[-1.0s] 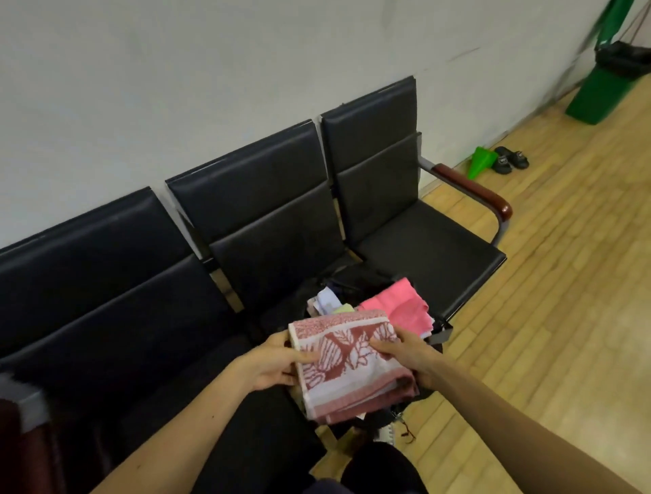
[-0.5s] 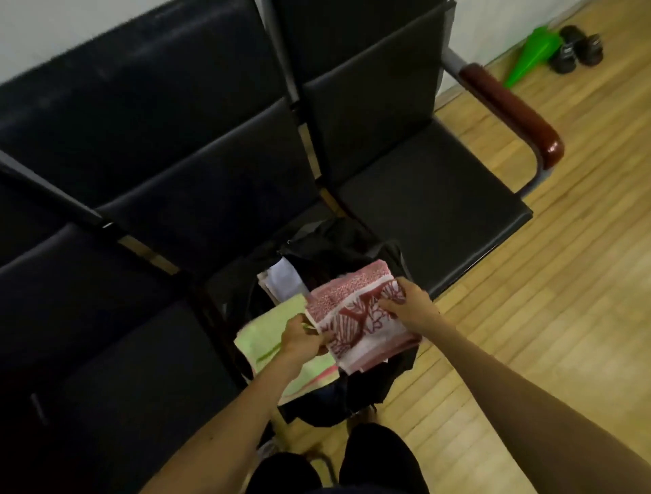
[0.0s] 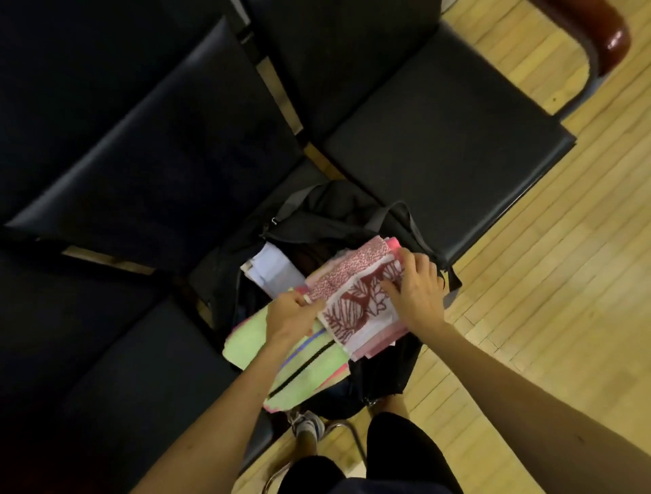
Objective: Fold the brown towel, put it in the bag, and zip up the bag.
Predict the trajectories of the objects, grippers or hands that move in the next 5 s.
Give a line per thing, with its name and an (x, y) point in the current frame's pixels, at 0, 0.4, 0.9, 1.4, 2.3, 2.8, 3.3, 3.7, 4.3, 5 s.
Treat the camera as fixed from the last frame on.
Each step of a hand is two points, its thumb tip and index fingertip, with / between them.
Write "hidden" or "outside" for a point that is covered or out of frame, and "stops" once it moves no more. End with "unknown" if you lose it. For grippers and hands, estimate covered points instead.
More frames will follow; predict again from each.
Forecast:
reddish-brown leaf-patterned towel: (358, 297) (348, 293) (347, 295) (344, 320) (362, 292) stops
black duffel bag with grey straps: (325, 290) (331, 277) (350, 262) (360, 269) (340, 310) (330, 309) (315, 323) (322, 332) (346, 310) (337, 313)
left hand: (322, 299)/(312, 315) (323, 257)/(322, 255) (365, 220)/(361, 228) (393, 216)/(399, 222) (361, 405)/(361, 363) (342, 419)/(334, 405) (274, 447)/(265, 424) (299, 414)/(302, 391) (303, 370)/(296, 366) (360, 393)/(358, 409)
right hand: (382, 280)/(399, 249) (356, 279)/(382, 241) (353, 284)/(372, 243) (346, 269)/(361, 250) (456, 329)/(440, 319) (343, 436)/(332, 392) (318, 437)/(309, 421) (374, 433)/(411, 391) (384, 385)/(377, 393) (383, 390)/(376, 401)

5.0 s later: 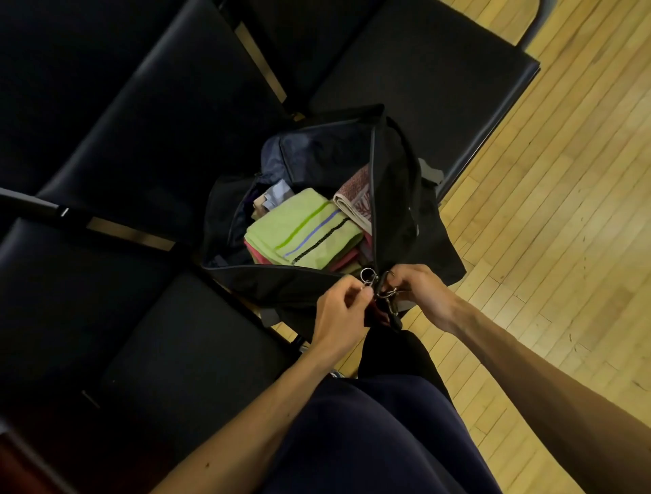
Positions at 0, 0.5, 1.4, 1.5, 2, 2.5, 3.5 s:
black duffel bag with grey straps: (338, 219) (340, 221) (336, 219) (333, 219) (325, 229) (317, 236) (294, 198)
left hand: (370, 287)/(370, 299) (351, 261)/(353, 269) (309, 229)/(308, 242) (305, 231)/(303, 243) (257, 194)/(259, 202) (222, 178)/(225, 187) (163, 113)/(167, 110)
right hand: (389, 282)/(385, 292) (383, 289)/(382, 300) (341, 265)/(345, 262) (344, 263)/(345, 263) (330, 276)/(361, 270) (292, 252)/(305, 237) (241, 170)/(257, 171)

